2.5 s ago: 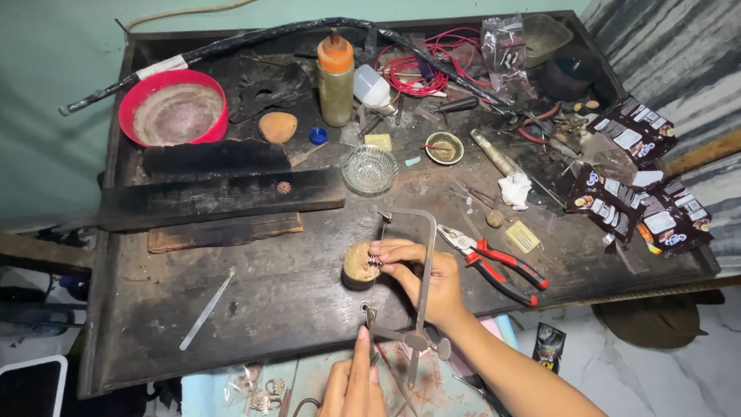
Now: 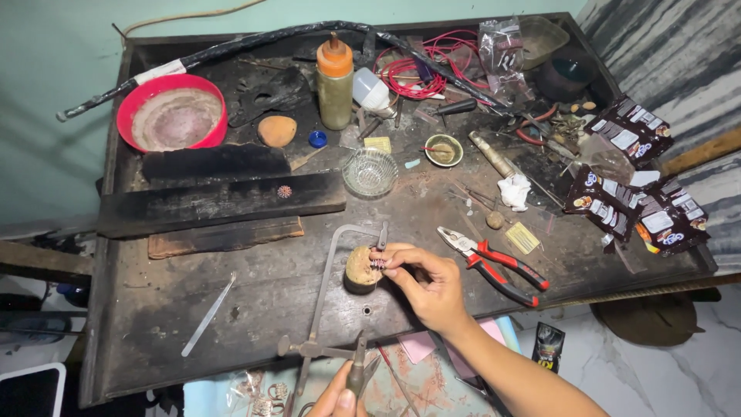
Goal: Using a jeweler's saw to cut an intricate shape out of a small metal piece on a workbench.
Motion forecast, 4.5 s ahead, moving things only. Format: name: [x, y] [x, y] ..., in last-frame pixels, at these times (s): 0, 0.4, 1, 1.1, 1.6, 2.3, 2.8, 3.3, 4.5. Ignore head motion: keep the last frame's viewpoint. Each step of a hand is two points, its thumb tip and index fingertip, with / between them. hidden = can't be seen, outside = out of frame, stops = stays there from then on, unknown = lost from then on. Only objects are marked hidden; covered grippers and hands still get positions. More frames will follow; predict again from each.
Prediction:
jeweler's saw: hidden [292, 292] [313, 300] [313, 299] [314, 300] [313, 299] [313, 300] stops
small ornate copper piece: [377, 263] [381, 261] [407, 308] [406, 310] [404, 313] [400, 306] [399, 304] [397, 305] [404, 312]
right hand: [388, 267]/[388, 268] [390, 264]/[393, 266] [417, 309]/[430, 293] [418, 311]/[433, 296] [415, 313]/[429, 297] [412, 308]/[423, 293] [408, 306]/[420, 288] [406, 305]/[415, 288] [419, 311]/[406, 306]

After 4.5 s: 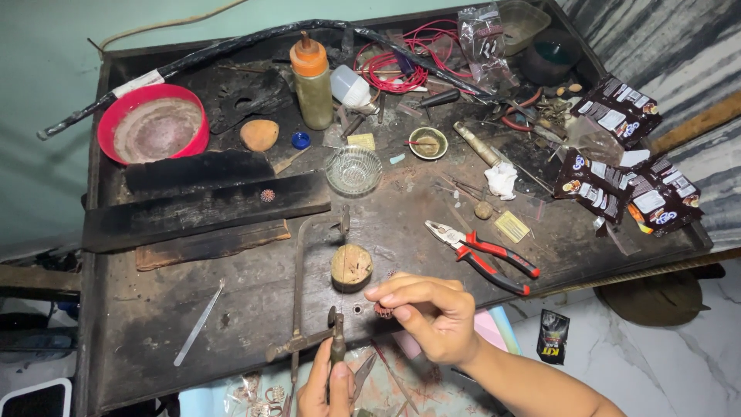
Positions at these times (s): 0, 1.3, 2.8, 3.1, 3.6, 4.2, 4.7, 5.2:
small ornate copper piece: [383, 309] [379, 299] [393, 277] stops
right hand: [399, 307]/[386, 303] [391, 293]/[380, 289] [424, 269]/[413, 266] [432, 273]/[415, 267] [440, 272]/[411, 265] [453, 279]/[416, 274] [447, 281]/[407, 275] [441, 281]/[404, 285]

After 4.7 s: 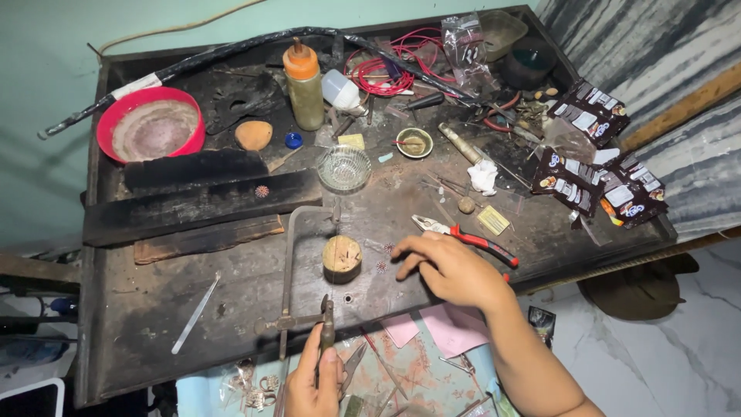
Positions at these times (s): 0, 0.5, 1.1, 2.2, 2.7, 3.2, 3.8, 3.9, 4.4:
jeweler's saw: [287, 286] [286, 286] [287, 286] [251, 304] [256, 300] [294, 308] [319, 307] [321, 306] [328, 304]
small ornate copper piece: [262, 191] [262, 191] [262, 191] hidden hidden [359, 229] [364, 246] stops
left hand: [330, 353]/[326, 323] [330, 353]/[325, 323] [329, 354]/[328, 324] [307, 362]/[301, 338] [312, 361]/[302, 335] [336, 367]/[331, 346] [346, 365]/[337, 339] stops
right hand: [431, 267]/[394, 262] [425, 267]/[391, 272] [398, 269]/[380, 239] [267, 192]/[255, 192] [286, 188]/[273, 191] [366, 235]/[353, 225] [373, 248]/[369, 243] stops

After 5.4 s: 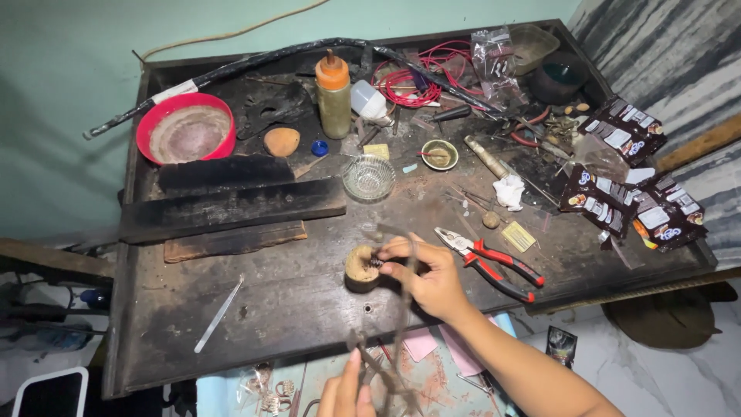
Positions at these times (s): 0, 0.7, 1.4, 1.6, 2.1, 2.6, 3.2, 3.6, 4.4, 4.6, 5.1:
jeweler's saw: [404, 310] [416, 297] [416, 296] [418, 295] [417, 293] [418, 289] [414, 292] [417, 291] stops
left hand: [362, 389]/[358, 352] [369, 362]/[367, 329] [369, 359]/[366, 329] [370, 358]/[367, 328] [370, 359]/[368, 328] [372, 357]/[369, 324] [369, 359]/[368, 325] [370, 358]/[369, 324] [366, 365]/[366, 333] stops

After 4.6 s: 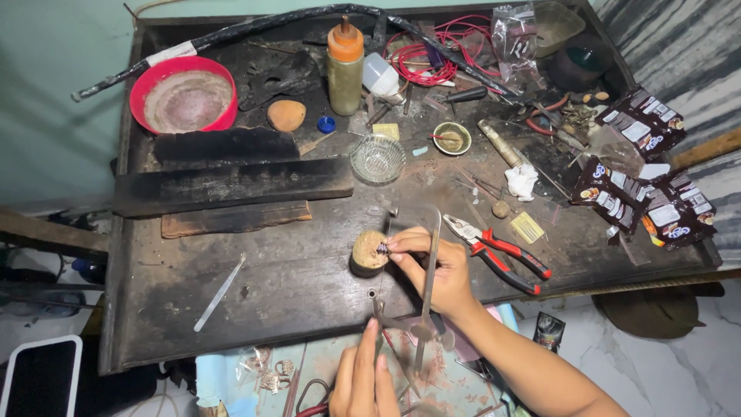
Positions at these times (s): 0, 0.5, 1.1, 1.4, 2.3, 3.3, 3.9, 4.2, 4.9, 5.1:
jeweler's saw: [428, 291] [430, 287] [427, 306] [425, 306] [418, 315] [333, 297] [332, 278] [333, 279] [331, 283] [329, 290]
left hand: [374, 356]/[375, 322] [373, 357]/[374, 323] [375, 370]/[374, 334] [376, 372]/[374, 336] [373, 376]/[370, 339] [363, 372]/[362, 338] [368, 356]/[367, 322] [369, 354]/[366, 321] [366, 364]/[366, 332] [366, 370]/[367, 336]

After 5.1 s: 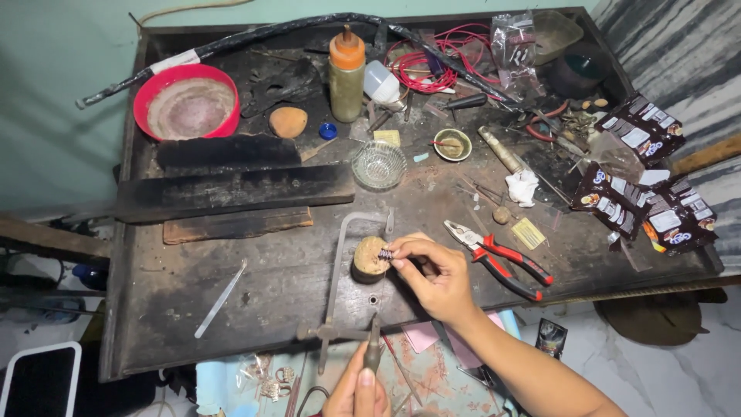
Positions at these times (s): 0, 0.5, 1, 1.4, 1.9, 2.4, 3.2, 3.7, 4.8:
jeweler's saw: [331, 294] [332, 296] [318, 305] [319, 296] [320, 296] [326, 292] [336, 285] [336, 287] [333, 298]
left hand: [369, 374]/[370, 340] [364, 375]/[366, 343] [356, 388]/[356, 353] [354, 370]/[352, 338] [359, 369]/[354, 337] unknown
right hand: [395, 259]/[395, 259] [394, 260]/[395, 258] [394, 260]/[395, 258] [408, 254]/[411, 255] [407, 261]/[411, 259] [397, 253]/[396, 254] stops

